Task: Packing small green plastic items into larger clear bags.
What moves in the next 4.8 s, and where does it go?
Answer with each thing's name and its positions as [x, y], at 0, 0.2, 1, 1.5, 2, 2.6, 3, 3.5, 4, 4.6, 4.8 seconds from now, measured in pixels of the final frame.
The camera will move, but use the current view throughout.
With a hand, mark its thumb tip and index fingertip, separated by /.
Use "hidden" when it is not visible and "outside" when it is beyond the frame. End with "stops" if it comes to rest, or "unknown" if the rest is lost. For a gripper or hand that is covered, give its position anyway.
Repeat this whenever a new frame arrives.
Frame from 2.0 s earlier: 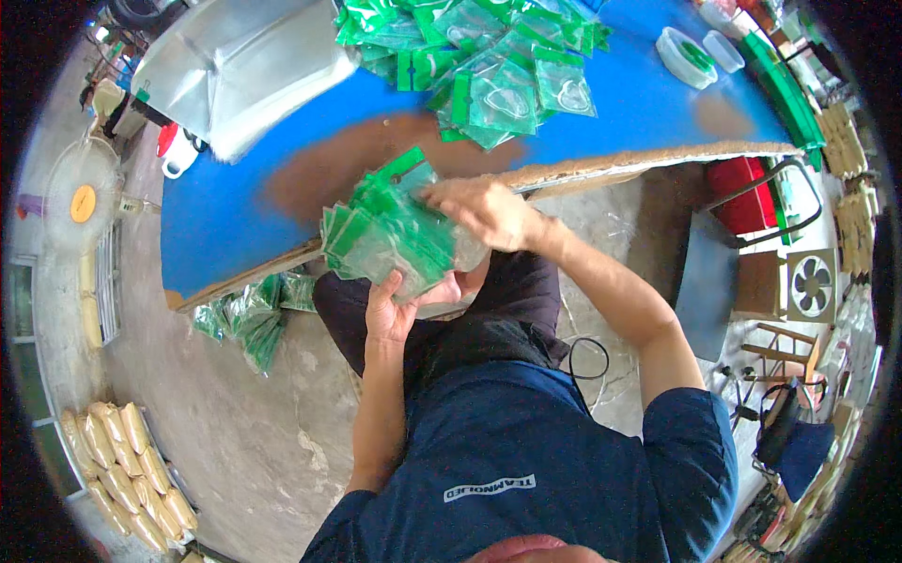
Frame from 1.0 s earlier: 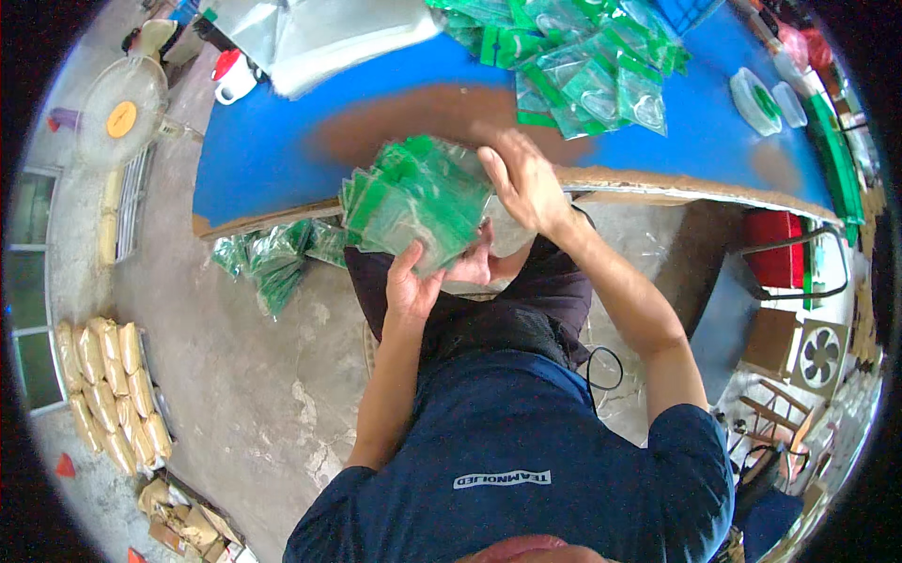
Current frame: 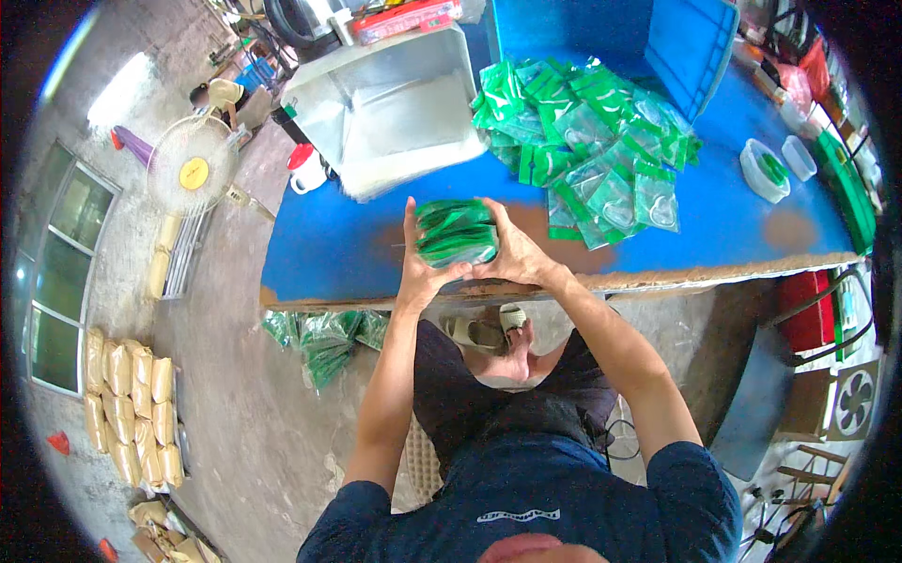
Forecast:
stack of green-topped plastic packets: [455, 232] [457, 241] [463, 211] [463, 231] [461, 232] [445, 263] [469, 257] [496, 271] [494, 259] [492, 302] [510, 278]
large clear plastic bag: hidden hidden hidden hidden hidden hidden hidden [406, 137] [397, 121] [436, 233] [485, 268]
left hand: [471, 267]/[412, 200] [463, 263]/[403, 202] [471, 255]/[447, 219] [468, 271]/[426, 209] [468, 267]/[442, 223] [386, 259]/[396, 232] [422, 237]/[429, 219] [411, 152]/[399, 158] [378, 106]/[369, 114] [471, 205]/[451, 213] [511, 237]/[489, 242]
right hand: [469, 275]/[480, 200] [466, 276]/[482, 192] [452, 234]/[464, 206] [473, 249]/[484, 196] [477, 263]/[490, 186] [443, 284]/[457, 238] [459, 281]/[463, 233] [499, 271]/[498, 244] [496, 245]/[497, 228] [496, 270]/[481, 273] [520, 236]/[503, 240]

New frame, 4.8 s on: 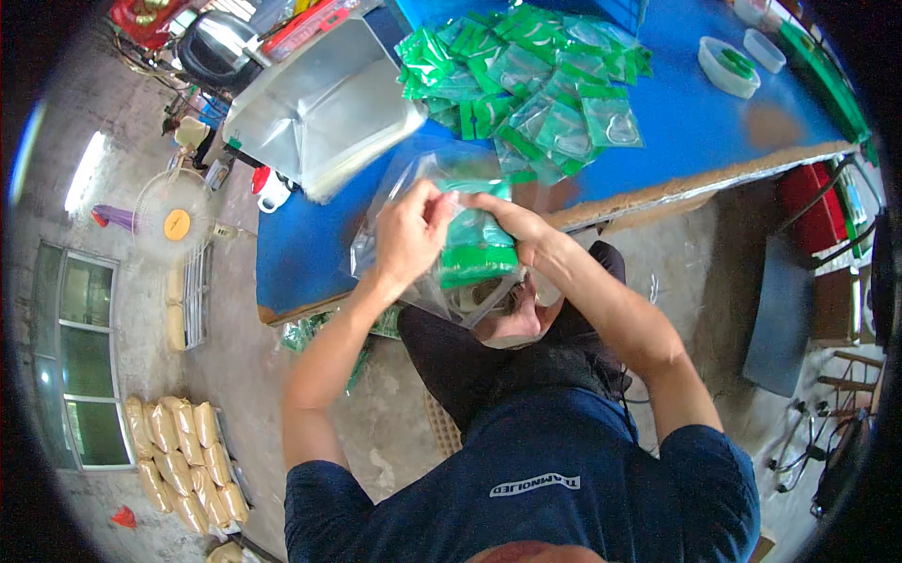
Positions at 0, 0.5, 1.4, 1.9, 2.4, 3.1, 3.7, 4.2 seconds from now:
stack of green-topped plastic packets: [475, 235] [451, 239] [435, 259] [423, 238] [420, 232] [432, 240] [431, 243] [412, 239]
large clear plastic bag: [437, 232] [453, 258] [471, 253] [448, 249] [464, 250] [473, 254] [470, 255] [447, 254]
left hand: [454, 195]/[436, 206] [464, 152]/[476, 132] [370, 253]/[410, 231] [371, 238]/[399, 227] [383, 250]/[399, 241] [389, 261]/[408, 247] [393, 267]/[407, 254] [381, 272]/[387, 258]
right hand: [472, 191]/[460, 199] [434, 210]/[438, 195] [418, 232]/[426, 248] [496, 177]/[447, 189] [444, 212]/[417, 224] [473, 204]/[462, 221] [464, 227]/[467, 222] [456, 200]/[448, 224]

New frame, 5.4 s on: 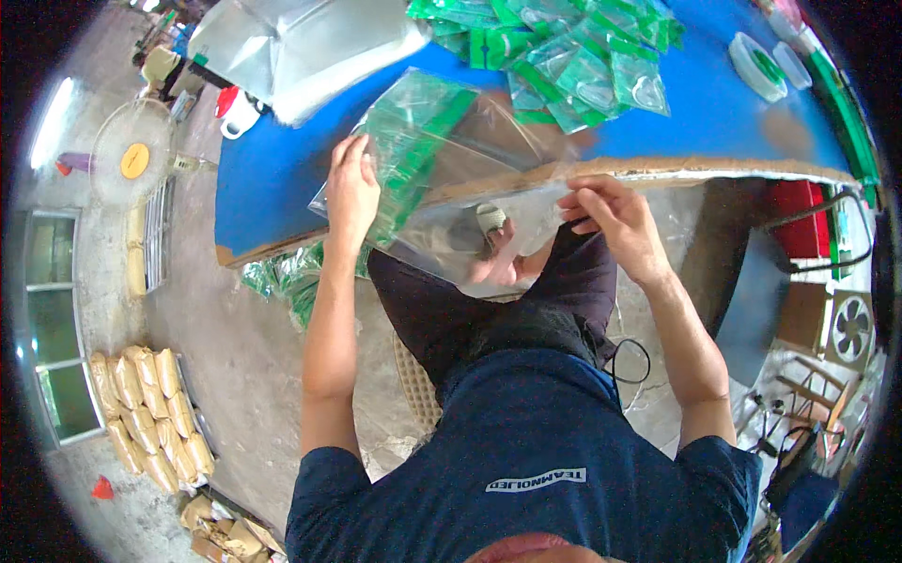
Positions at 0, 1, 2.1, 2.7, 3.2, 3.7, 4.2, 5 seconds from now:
stack of green-topped plastic packets: [400, 149] [383, 154] [305, 167] stops
large clear plastic bag: [444, 180] [416, 194] [319, 202] stops
stack of green-topped plastic packets: hidden hidden [447, 208] [454, 237] [477, 235] [441, 210] [468, 211] [442, 213]
loose pile of green-topped plastic packets: [561, 48] [570, 20] [535, 26] stops
left hand: [363, 159]/[363, 135] [390, 178]/[394, 139] [448, 222]/[442, 208] [475, 259]/[472, 235] [492, 255]/[490, 227] [464, 231]/[453, 211] [482, 231]/[483, 213] [463, 233]/[459, 216]
right hand: [584, 190]/[569, 185] [571, 89]/[590, 50] [497, 221]/[480, 195] [492, 128]/[488, 102] [496, 87]/[504, 73] [499, 202]/[484, 164] [524, 198]/[494, 178] [497, 106]/[502, 76]

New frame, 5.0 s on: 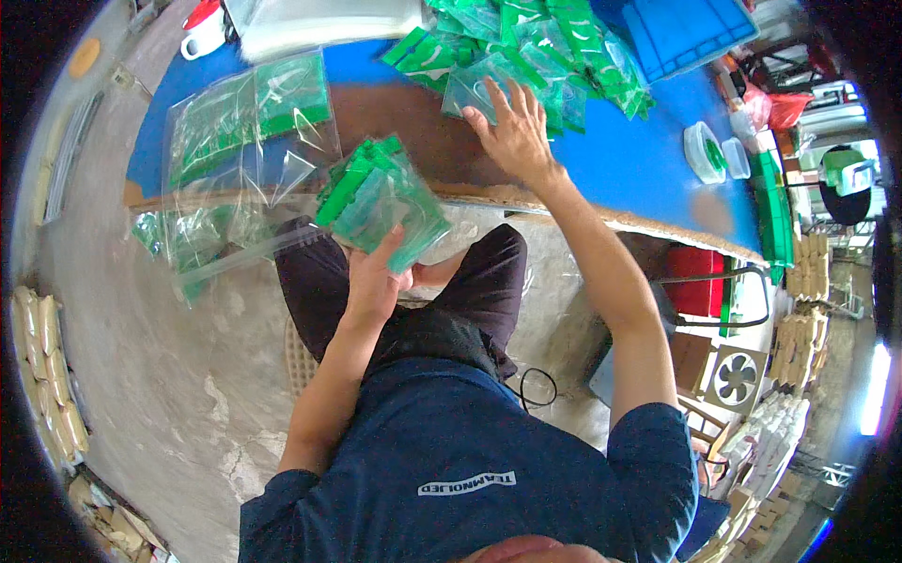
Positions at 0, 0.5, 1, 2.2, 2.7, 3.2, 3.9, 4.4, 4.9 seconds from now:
stack of green-topped plastic packets: [381, 204] [364, 195] [381, 206] [369, 203] [368, 199] [380, 207] [354, 208] [376, 209] [386, 212]
left hand: [399, 230]/[395, 211] [376, 221]/[373, 197] [387, 238]/[383, 209] [372, 243]/[379, 216] [364, 237]/[370, 210] [377, 248]/[380, 215] [353, 241]/[356, 212] [368, 252]/[372, 214] [383, 260]/[383, 223]
right hand: [472, 116]/[486, 90] [435, 143]/[449, 127] [467, 150]/[481, 137] [417, 124]/[425, 89] [459, 176]/[469, 168] [497, 78]/[505, 73] [432, 139]/[449, 125] [493, 120]/[504, 125] [501, 32]/[526, 13]

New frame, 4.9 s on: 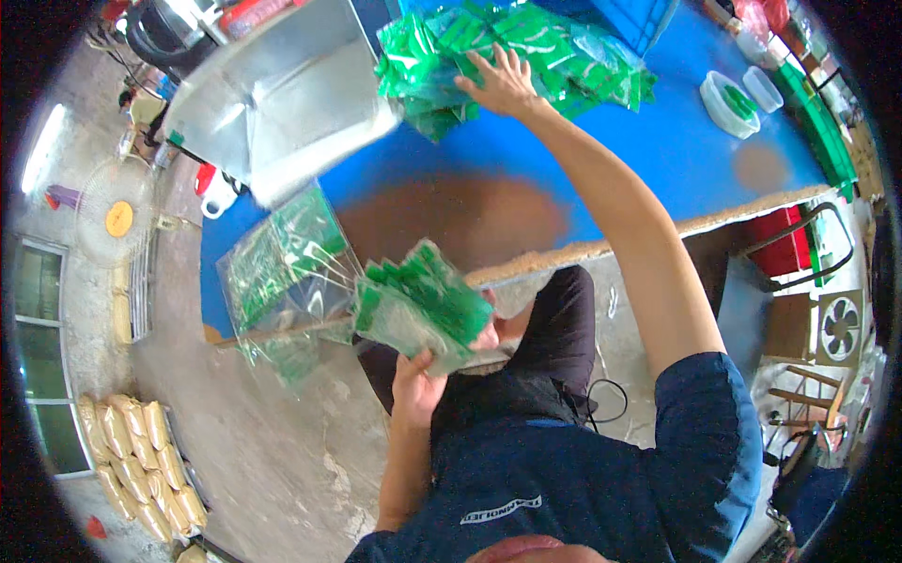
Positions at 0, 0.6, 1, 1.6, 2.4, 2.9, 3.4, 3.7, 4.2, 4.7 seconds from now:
stack of green-topped plastic packets: [420, 305] [421, 313] [418, 289] [410, 312] [410, 223] [388, 219] [429, 304] [418, 322] [417, 308] [399, 298]
loose pile of green-topped plastic packets: [507, 63] [507, 63] [507, 63] [507, 63] [504, 63] [503, 83] [515, 102] [522, 108] stops
left hand: [427, 353]/[424, 313] [425, 360]/[430, 322] [420, 330]/[431, 301] [412, 354]/[421, 321] [443, 253]/[421, 234] [427, 245]/[402, 232] [446, 353]/[424, 310] [432, 370]/[437, 329] [428, 342]/[426, 309] [408, 333]/[408, 302]
right hand: [456, 82]/[470, 48] [505, 210]/[482, 193] [487, 262]/[489, 258] [475, 230]/[474, 164] [540, 31]/[568, 13] [481, 119]/[509, 70] [485, 158]/[514, 104] [467, 244]/[475, 205] [441, 197]/[424, 171] [469, 227]/[473, 198]

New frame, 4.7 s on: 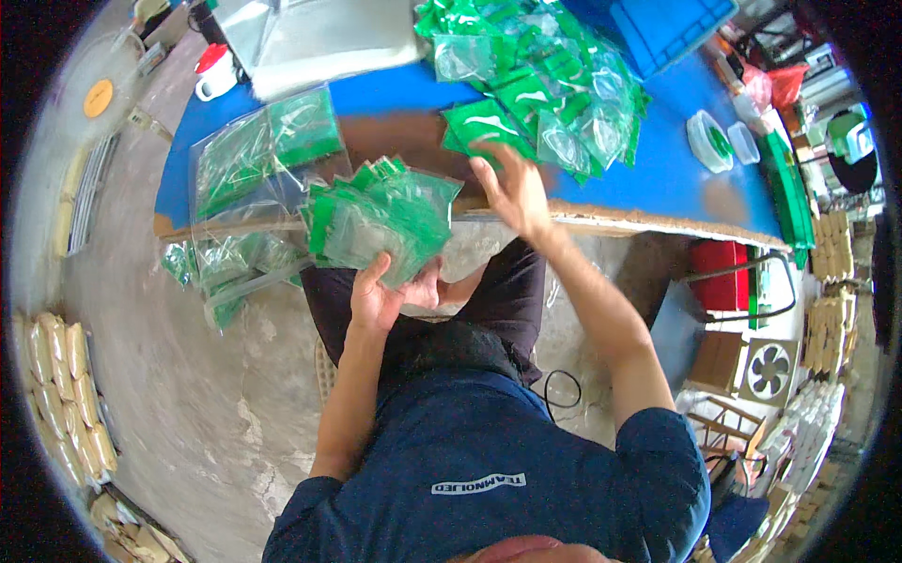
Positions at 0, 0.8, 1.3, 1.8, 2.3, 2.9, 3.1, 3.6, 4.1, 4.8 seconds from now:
stack of green-topped plastic packets: [381, 220] [407, 263] [375, 242] [411, 227] [418, 228] [396, 213] [391, 204] [411, 120] [408, 135] [422, 133]
left hand: [382, 255]/[385, 228] [397, 314]/[394, 256] [353, 295]/[354, 255] [403, 263]/[406, 234] [411, 265]/[413, 238] [399, 241]/[407, 224] [415, 234]/[394, 201] [422, 178]/[391, 113] [418, 165]/[362, 89] [431, 186]/[417, 120]
right hand: [473, 164]/[480, 144] [444, 233]/[445, 235] [430, 206]/[429, 186] [530, 159]/[561, 144] [590, 143]/[608, 131] [423, 244]/[434, 234] [437, 202]/[484, 124] [414, 185]/[445, 101] [415, 187]/[439, 111] [430, 182]/[448, 111]

